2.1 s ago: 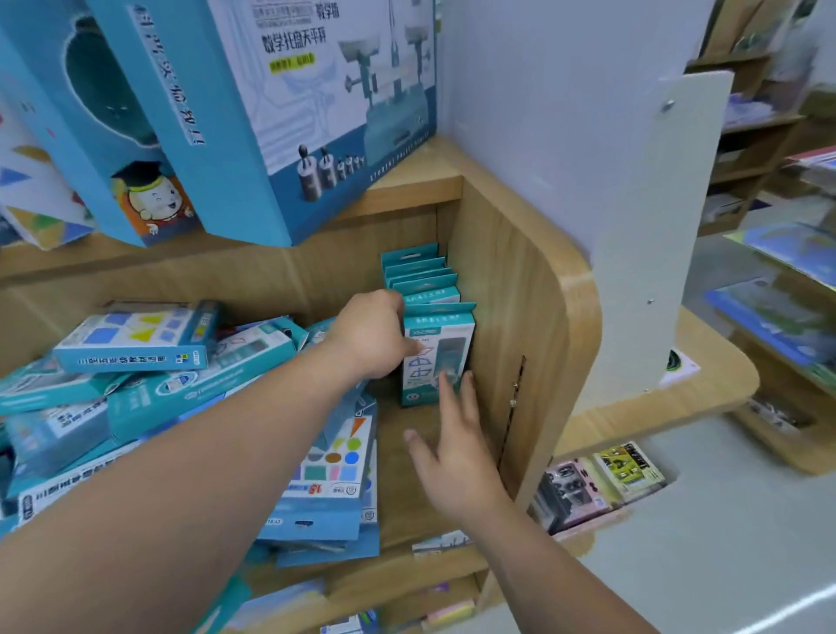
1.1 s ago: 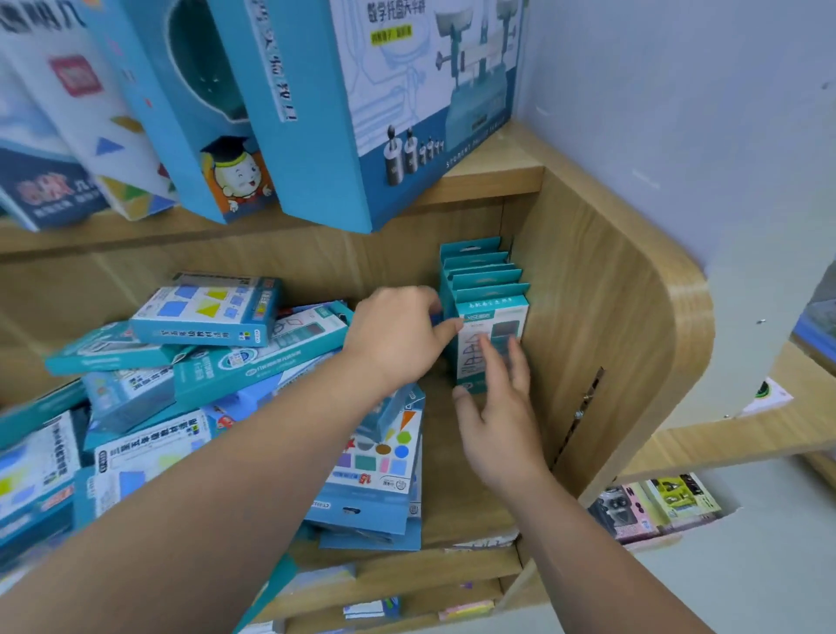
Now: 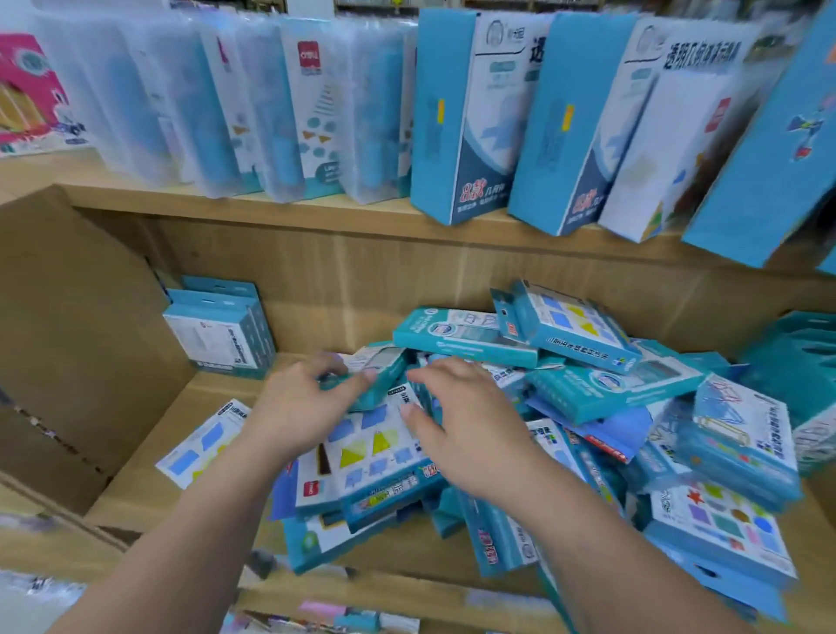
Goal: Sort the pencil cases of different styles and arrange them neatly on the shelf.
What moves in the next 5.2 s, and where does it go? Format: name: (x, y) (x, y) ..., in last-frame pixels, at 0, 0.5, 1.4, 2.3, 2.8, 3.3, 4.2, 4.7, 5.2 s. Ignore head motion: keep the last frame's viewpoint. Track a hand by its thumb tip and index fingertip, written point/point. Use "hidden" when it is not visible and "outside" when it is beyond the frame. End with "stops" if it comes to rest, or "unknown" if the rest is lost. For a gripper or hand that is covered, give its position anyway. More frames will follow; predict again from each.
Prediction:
slim teal and white window box: (372, 370) (328, 369) (546, 387) outside outside outside outside hidden hidden
blue box with blue and yellow shapes: (209, 444) (209, 444) (209, 444) (209, 444) (209, 444) (209, 444) (209, 444) (237, 439) (252, 448)
left hand: (369, 365)/(350, 372) (324, 380)/(323, 367) (487, 359)/(477, 321) outside outside outside (425, 411)/(418, 401) (267, 437)/(267, 416) (247, 506)/(233, 418)
right hand: (404, 397)/(408, 370) (349, 373)/(362, 366) (563, 377)/(579, 327) outside (798, 533)/outside (794, 510)/outside (555, 441)/(530, 407) (323, 525)/(348, 404) (309, 454)/(332, 390)

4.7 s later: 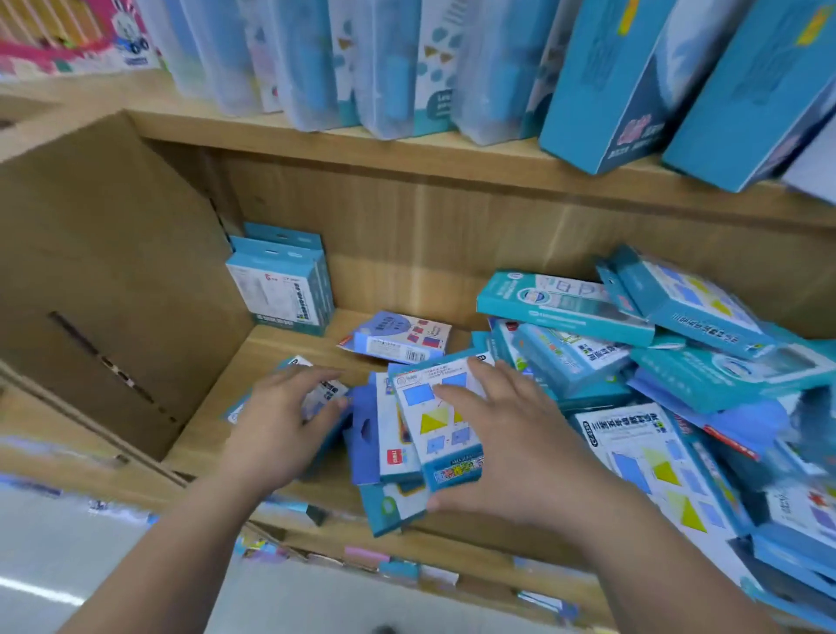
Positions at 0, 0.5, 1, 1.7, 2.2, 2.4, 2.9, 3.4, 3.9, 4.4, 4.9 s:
blue box with blue and yellow shapes: (298, 396) (306, 402) (280, 354) (302, 328) (297, 308) (289, 304) (264, 331) (286, 308) (355, 288) (348, 285) (349, 280)
lavender and white box with red shapes: (398, 337) (398, 337) (398, 337) hidden hidden hidden (357, 334) (394, 291) (421, 283) (429, 283) (427, 267)
left hand: (344, 401)/(341, 378) (322, 468)/(300, 376) (269, 416)/(261, 332) (259, 316)/(259, 294) (290, 366)/(281, 326) (281, 322)/(260, 269) (256, 320)/(246, 296) (280, 304)/(267, 268) (340, 285)/(342, 252) (356, 279)/(343, 252) (352, 270)/(344, 245)
right hand: (422, 500)/(435, 374) (399, 424)/(415, 357) (374, 341)/(370, 328) (318, 326)/(331, 302) (309, 282)/(335, 267) (330, 301)/(321, 267) (345, 360)/(361, 313) (405, 281)/(398, 264) (448, 271)/(449, 259) (452, 264)/(456, 257) (459, 268)/(463, 259)

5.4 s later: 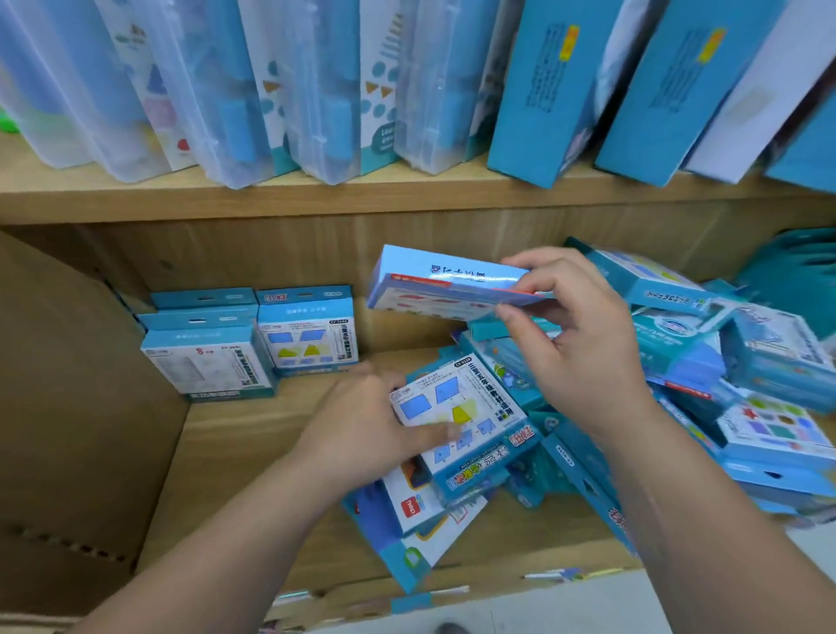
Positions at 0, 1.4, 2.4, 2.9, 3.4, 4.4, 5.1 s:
lavender and white box with red shapes: (451, 285) (452, 334) (400, 439) (407, 453) stops
blue box with blue and yellow shapes: (460, 421) (389, 373) (258, 367) (296, 340) (335, 323) (318, 346) (291, 354)
left hand: (458, 427)/(415, 411) (415, 408)/(358, 367) (226, 399)/(230, 361) (263, 379)/(208, 307) (230, 376)/(211, 336) (252, 352)/(233, 335) (403, 347)/(389, 313)
right hand: (506, 304)/(511, 299) (521, 350)/(514, 349) (437, 499)/(412, 480) (362, 363)/(371, 328) (350, 328)/(358, 302) (327, 345)/(342, 324) (456, 330)/(469, 312)

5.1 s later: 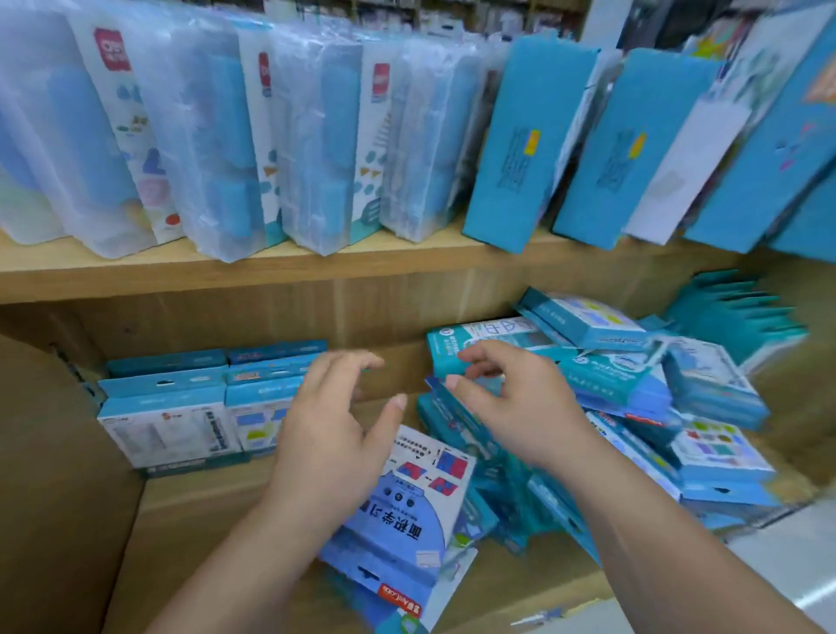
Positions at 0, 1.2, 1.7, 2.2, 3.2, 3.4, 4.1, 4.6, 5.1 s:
blue box with blue and yellow shapes: (584, 320) (553, 326) (499, 343) (510, 354) (372, 419) (383, 421) (283, 449) (299, 430) (286, 431)
blue box with blue and yellow shapes: (627, 457) (627, 457) (627, 457) (646, 527) (598, 497) (595, 498) (593, 487) (596, 490) (582, 488)
slim teal and white window box: (607, 370) (661, 342) (620, 345) (607, 345) stops
left hand: (400, 399)/(385, 367) (600, 313)/(582, 304) (515, 333)/(501, 315) (526, 365)/(522, 350) (363, 445)/(281, 404) (373, 449)/(288, 414) (252, 473)/(231, 421) (313, 436)/(234, 390) (307, 437)/(234, 417)
right hand: (448, 378)/(456, 359) (686, 369)/(646, 349) (614, 358)/(595, 339) (663, 572)/(595, 452) (603, 534)/(571, 437) (599, 535)/(571, 434) (585, 519)/(577, 425) (584, 512)/(579, 423) (575, 520)/(568, 422)

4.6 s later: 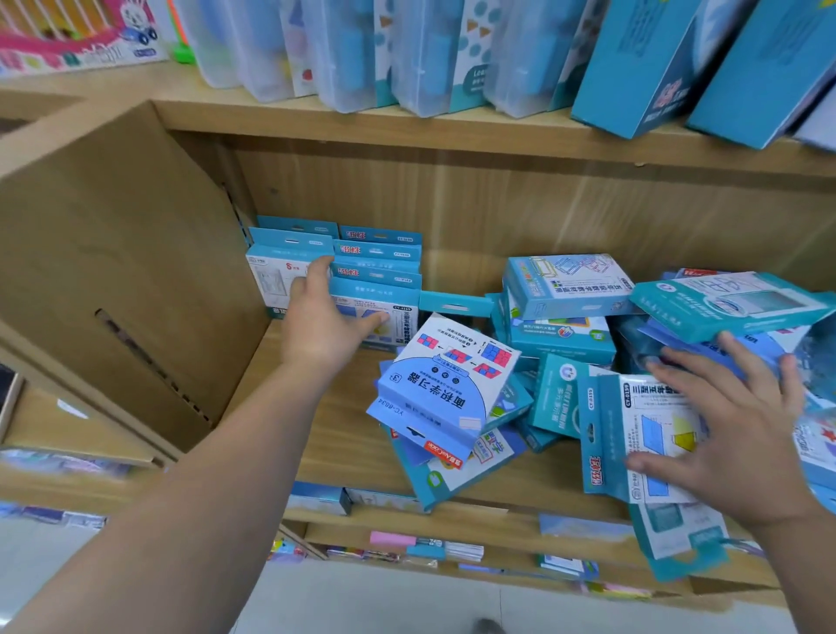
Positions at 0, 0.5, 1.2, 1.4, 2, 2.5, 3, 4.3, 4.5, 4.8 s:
blue box with blue and yellow shapes: (649, 438) (635, 432) (666, 440) (704, 433) (751, 418) outside outside outside outside outside
slim teal and white window box: (679, 533) (679, 533) (671, 527) (677, 520) (647, 478) (652, 402) (662, 421) (708, 453) (724, 477) (720, 463)
left hand: (384, 311)/(330, 256) (374, 301)/(322, 267) (683, 521)/(675, 515) (684, 502)/(683, 493) (654, 457)/(658, 451) (660, 424)/(657, 428) (674, 447)/(666, 445) (718, 474)/(729, 486) (745, 493)/(745, 513) (749, 494)/(740, 502)
right hand: (620, 441)/(653, 370) (610, 449)/(639, 365) (644, 452)/(669, 363) (691, 443)/(721, 360) (743, 420)/(759, 344) outside outside outside outside outside

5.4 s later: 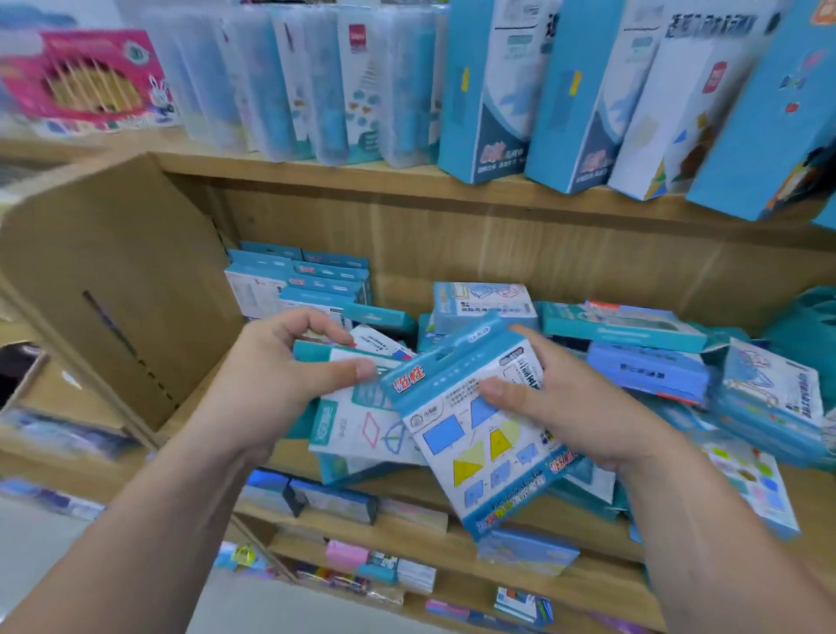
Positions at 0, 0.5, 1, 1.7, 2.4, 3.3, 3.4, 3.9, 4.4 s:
blue box with blue and yellow shapes: (481, 425) (297, 319) (261, 269) (280, 308) (299, 320) hidden hidden hidden hidden
slim teal and white window box: (359, 412) (193, 285) (197, 319) (211, 306) (222, 288) (229, 267) (272, 268) (732, 395) outside
left hand: (372, 371)/(350, 349) (158, 256)/(154, 237) (185, 299)/(184, 282) (202, 310)/(197, 268) (226, 303)/(227, 273) (206, 220)/(195, 184) (260, 230)/(245, 191) (722, 368)/(708, 340) outside
right hand: (473, 387)/(473, 346) (297, 285)/(328, 279) (272, 256)/(288, 237) (295, 307)/(310, 276) (308, 310)/(336, 287) (268, 264)/(274, 251) (307, 269)/(314, 259) (781, 396)/(763, 359) outside

